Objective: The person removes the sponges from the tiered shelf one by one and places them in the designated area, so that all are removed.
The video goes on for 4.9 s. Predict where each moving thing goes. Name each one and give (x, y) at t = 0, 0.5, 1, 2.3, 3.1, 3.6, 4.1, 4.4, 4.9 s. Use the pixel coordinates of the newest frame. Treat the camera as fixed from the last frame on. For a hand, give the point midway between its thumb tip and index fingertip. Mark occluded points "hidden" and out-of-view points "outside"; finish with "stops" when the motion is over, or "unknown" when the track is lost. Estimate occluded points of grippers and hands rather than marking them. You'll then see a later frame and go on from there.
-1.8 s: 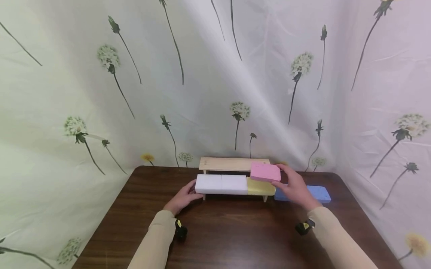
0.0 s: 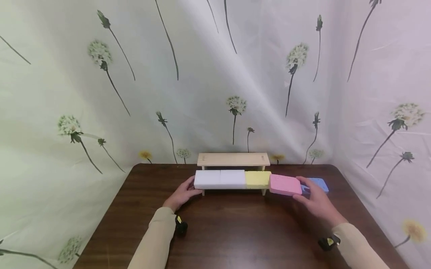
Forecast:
pink sponge: (286, 185) (289, 188) (291, 194) (291, 203) (290, 202) stops
right hand: (285, 186) (289, 188) (291, 193) (289, 202) (289, 201) (289, 201) (290, 196) (282, 191) (268, 183)

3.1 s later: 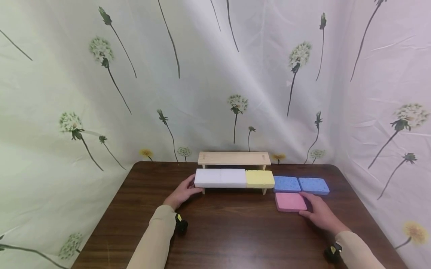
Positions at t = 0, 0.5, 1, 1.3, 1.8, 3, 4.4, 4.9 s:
yellow sponge: (260, 179) (260, 179) (260, 179) (260, 179) (260, 179) (260, 179) (266, 182) (273, 185)
right hand: (290, 201) (290, 201) (290, 196) (283, 191) (269, 183) (259, 178) (266, 180) (272, 183)

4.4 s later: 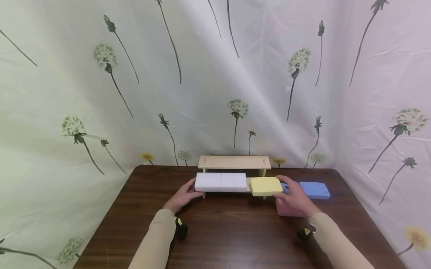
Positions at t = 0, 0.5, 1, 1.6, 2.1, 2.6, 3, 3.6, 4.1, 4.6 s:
yellow sponge: (266, 186) (273, 189) (283, 191) (292, 194) (301, 194) (310, 195) (317, 195) (322, 198) (325, 203) (323, 206)
right hand: (266, 184) (273, 187) (282, 189) (292, 192) (299, 194) (310, 194) (317, 196) (322, 199) (325, 203) (324, 206)

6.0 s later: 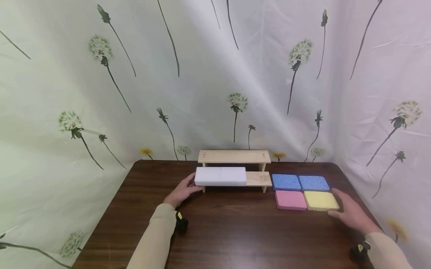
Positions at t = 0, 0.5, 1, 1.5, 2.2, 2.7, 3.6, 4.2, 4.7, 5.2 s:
white sponge: (234, 176) (234, 176) (234, 176) (234, 176) (234, 176) (234, 176) (234, 176) (235, 176) (243, 176) (249, 177)
right hand: (321, 201) (310, 189) (283, 180) (265, 179) (244, 178) (238, 176) (234, 175) (235, 175) (242, 175) (249, 176)

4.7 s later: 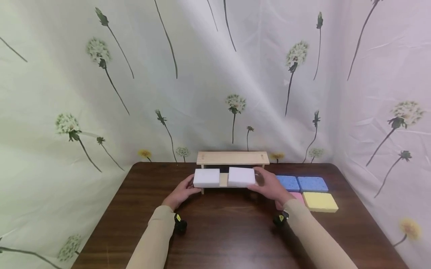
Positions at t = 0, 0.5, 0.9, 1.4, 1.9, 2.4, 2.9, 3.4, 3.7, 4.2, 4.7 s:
white sponge: (242, 177) (248, 178) (255, 182) (263, 185) (272, 190) (278, 196) (286, 200) (291, 208) (294, 211) (295, 218) (298, 222)
right hand: (241, 177) (248, 178) (254, 181) (262, 184) (271, 190) (277, 194) (284, 199) (288, 206) (290, 209) (293, 216) (295, 220)

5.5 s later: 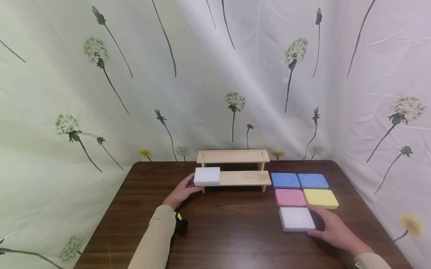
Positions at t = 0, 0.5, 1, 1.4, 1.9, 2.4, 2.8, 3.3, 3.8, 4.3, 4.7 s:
right hand: (297, 217) (298, 214) (284, 201) (267, 192) (257, 184) (241, 182) (232, 180) (226, 178) (217, 177) (211, 176) (210, 175)

